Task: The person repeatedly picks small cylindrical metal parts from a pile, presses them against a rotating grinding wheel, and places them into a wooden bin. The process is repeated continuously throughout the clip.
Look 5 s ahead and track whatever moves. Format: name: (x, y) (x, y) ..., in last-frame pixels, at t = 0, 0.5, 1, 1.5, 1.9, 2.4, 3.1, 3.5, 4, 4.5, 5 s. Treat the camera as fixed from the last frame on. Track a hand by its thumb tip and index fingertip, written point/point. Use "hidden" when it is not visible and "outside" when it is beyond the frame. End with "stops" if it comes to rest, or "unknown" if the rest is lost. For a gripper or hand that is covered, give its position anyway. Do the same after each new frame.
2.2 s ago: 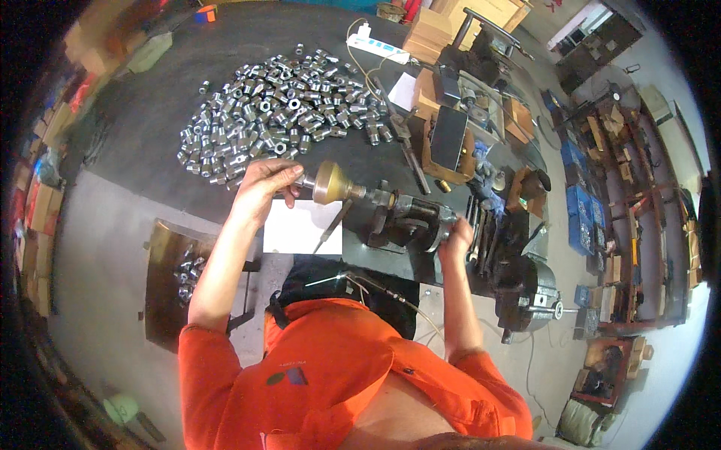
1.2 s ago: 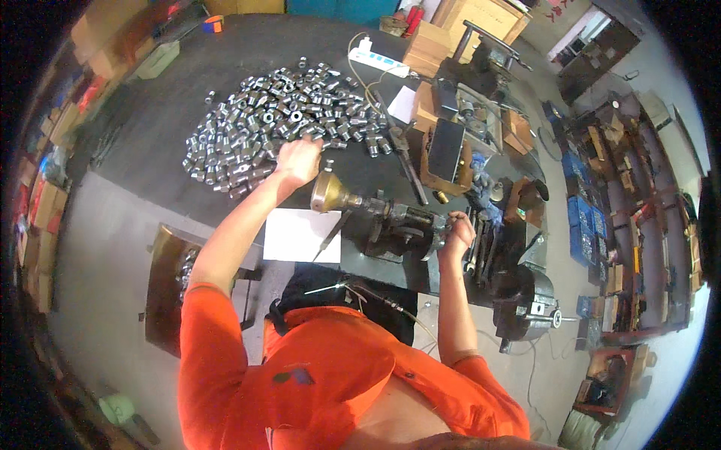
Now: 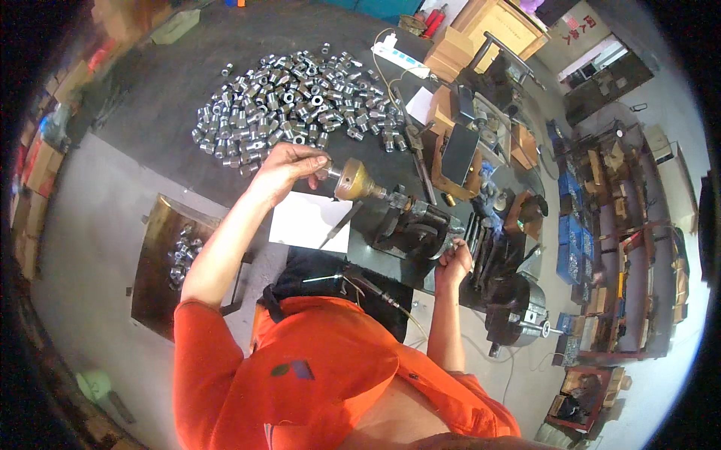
small steel hex fitting: (323, 170) (327, 175) (327, 177) (328, 175) (329, 181) (329, 174) (296, 206) (305, 225) (306, 223) (304, 221) (290, 227)
black crank handle: (453, 254) (451, 268) (484, 215) (449, 260) (453, 256) (488, 234) (488, 226) (452, 263) (456, 250) (452, 256) (450, 257)
left hand: (322, 160)/(328, 162) (327, 171)/(334, 162) (329, 174)/(333, 164) (335, 174)/(339, 164) (333, 169)/(336, 170) (326, 163)/(332, 166) (304, 207)/(304, 193) (306, 226)/(308, 215) (311, 225)/(307, 214) (312, 222)/(305, 212) (289, 224)/(284, 214)
right hand: (460, 243)/(455, 242) (469, 258)/(463, 258) (501, 207)/(494, 207) (466, 250)/(460, 250) (462, 247)/(457, 245) (501, 229)/(495, 228) (502, 220)/(496, 215) (466, 255)/(461, 253) (463, 242)/(459, 240) stops

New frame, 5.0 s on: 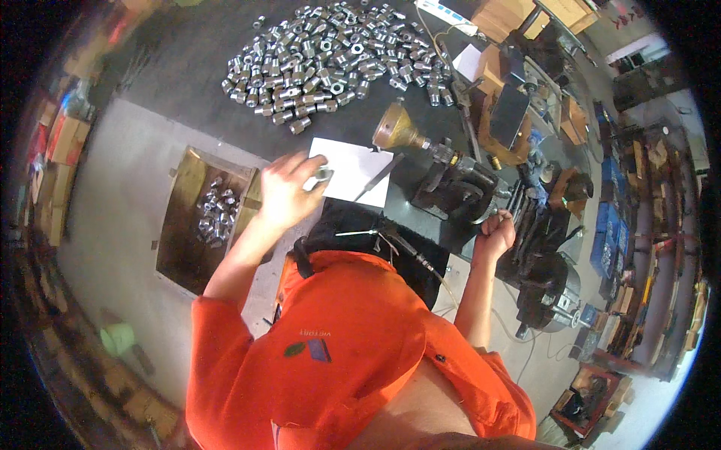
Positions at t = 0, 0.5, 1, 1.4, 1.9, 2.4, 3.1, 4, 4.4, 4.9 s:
small steel hex fitting: (398, 83) (398, 83) (399, 85) (351, 126) (343, 180) (349, 120) (372, 129) stops
black crank handle: (491, 225) (493, 221) (493, 222) (492, 222) (492, 226) (491, 225) (491, 233) (534, 192) (503, 211) (496, 233)
left hand: (322, 174)/(317, 162) (235, 183)/(228, 169) (386, 91)/(390, 83) (356, 134)/(359, 118) (345, 185)/(344, 166) (343, 118)/(352, 112) (371, 115)/(375, 122) (370, 128)/(380, 115) (377, 119)/(382, 118) (376, 116)/(379, 121)
right hand: (506, 214)/(501, 212) (502, 218)/(498, 213) (501, 218)/(496, 214) (503, 217)/(497, 214) (507, 217)/(501, 213) (506, 217)/(500, 215) (511, 222)/(503, 222) (551, 185)/(545, 187) (510, 200)/(503, 198) (512, 224)/(507, 224)

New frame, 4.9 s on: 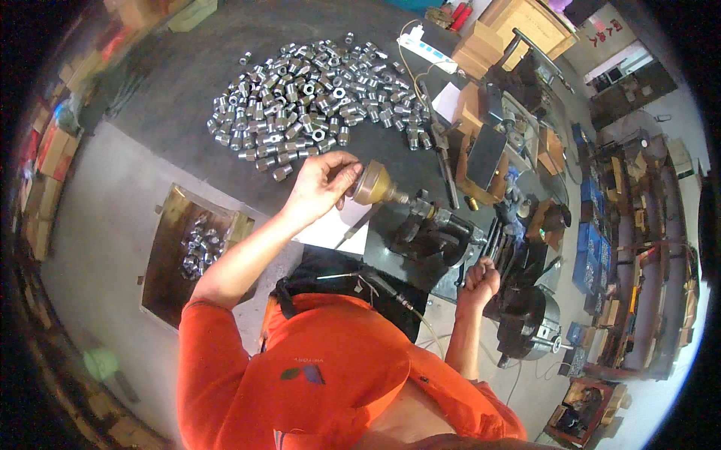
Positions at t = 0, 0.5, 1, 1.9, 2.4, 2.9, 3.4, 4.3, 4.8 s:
small steel hex fitting: hidden hidden hidden hidden hidden (408, 141) (334, 197) (353, 177) (357, 180)
black crank handle: (474, 273) (503, 219) (477, 255) (484, 240) (485, 238) (485, 238) (485, 238) (483, 253) (467, 280)
brass cone-shaped grinding wheel: (374, 184) (372, 179) (366, 181) (350, 182) (378, 183) (378, 183) (378, 183) (377, 184) (368, 187)
left hand: (358, 169)/(361, 173) (357, 162)/(360, 165) (346, 160)/(350, 162) (225, 187)/(222, 181) (408, 135)/(405, 131) (413, 152)/(405, 142) (339, 202)/(337, 181) (344, 166)/(350, 159) (355, 167)/(358, 165)
right hand: (490, 263)/(485, 263) (508, 214)/(502, 211) (485, 246)/(479, 247) (481, 239)/(480, 232) (539, 351)/(560, 345) (480, 318)/(485, 294) (481, 255)/(488, 237) (491, 238)/(487, 232) (491, 269)/(485, 266)

